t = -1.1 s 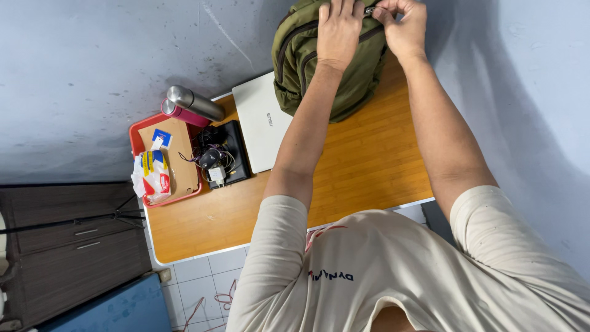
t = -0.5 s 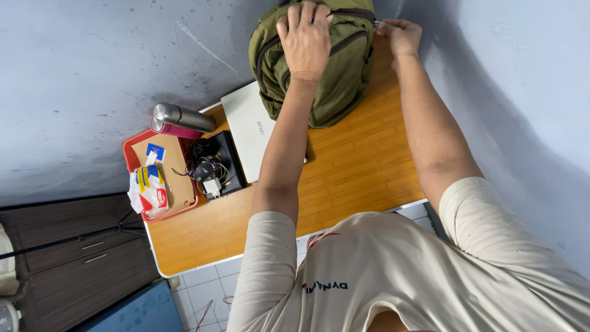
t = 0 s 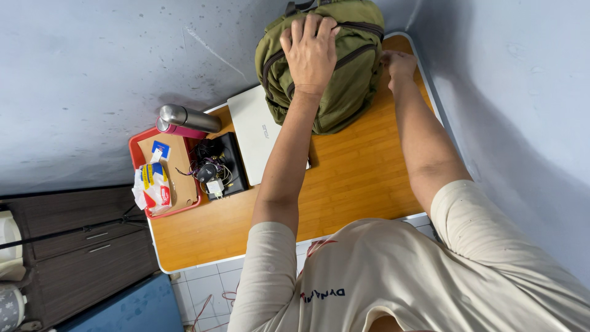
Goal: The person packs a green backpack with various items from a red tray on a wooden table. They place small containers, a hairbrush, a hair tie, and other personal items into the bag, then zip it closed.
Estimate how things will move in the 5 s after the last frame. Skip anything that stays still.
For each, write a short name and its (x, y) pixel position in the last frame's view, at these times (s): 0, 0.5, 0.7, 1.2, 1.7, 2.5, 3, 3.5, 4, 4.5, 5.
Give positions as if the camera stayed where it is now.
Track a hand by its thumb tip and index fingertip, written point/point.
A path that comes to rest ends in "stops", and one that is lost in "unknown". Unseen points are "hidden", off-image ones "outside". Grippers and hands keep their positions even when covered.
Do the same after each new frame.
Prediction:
green backpack: (320, 66) (320, 66) (321, 67) (323, 73) (325, 78) (329, 81) (326, 89) (326, 93) (327, 91) (329, 88) (325, 86)
left hand: (332, 27)/(330, 23) (334, 26)/(330, 22) (336, 27)/(330, 24) (318, 44)/(306, 36) (311, 51)/(306, 41) (316, 44)/(313, 48) (279, 78)/(281, 79) (283, 82)/(286, 84) (282, 104)/(285, 107) (283, 105)/(280, 105) (293, 76)/(294, 60)
right hand: (386, 59)/(384, 55) (386, 60)/(382, 58) (385, 61)/(382, 58) (383, 28)/(382, 23) (326, 45)/(323, 39) (327, 52)/(326, 47) (330, 49)/(332, 52) (294, 81)/(293, 80) (295, 80)/(295, 80) (304, 81)/(299, 79) (364, 48)/(356, 35)

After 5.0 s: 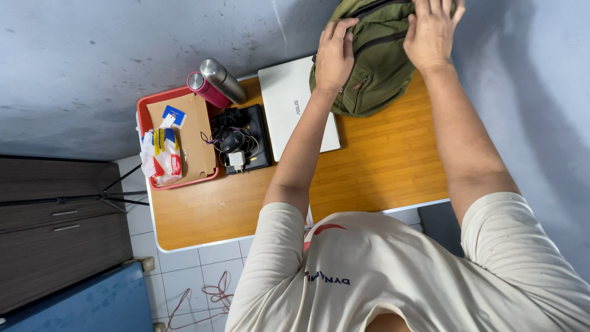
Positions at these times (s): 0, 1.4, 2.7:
green backpack: (375, 53) (376, 39) (379, 45)
left hand: (349, 36)/(355, 19) (362, 51)/outside (363, 38)/(362, 13)
right hand: (419, 21)/(416, 5) (392, 18)/(396, 3) outside

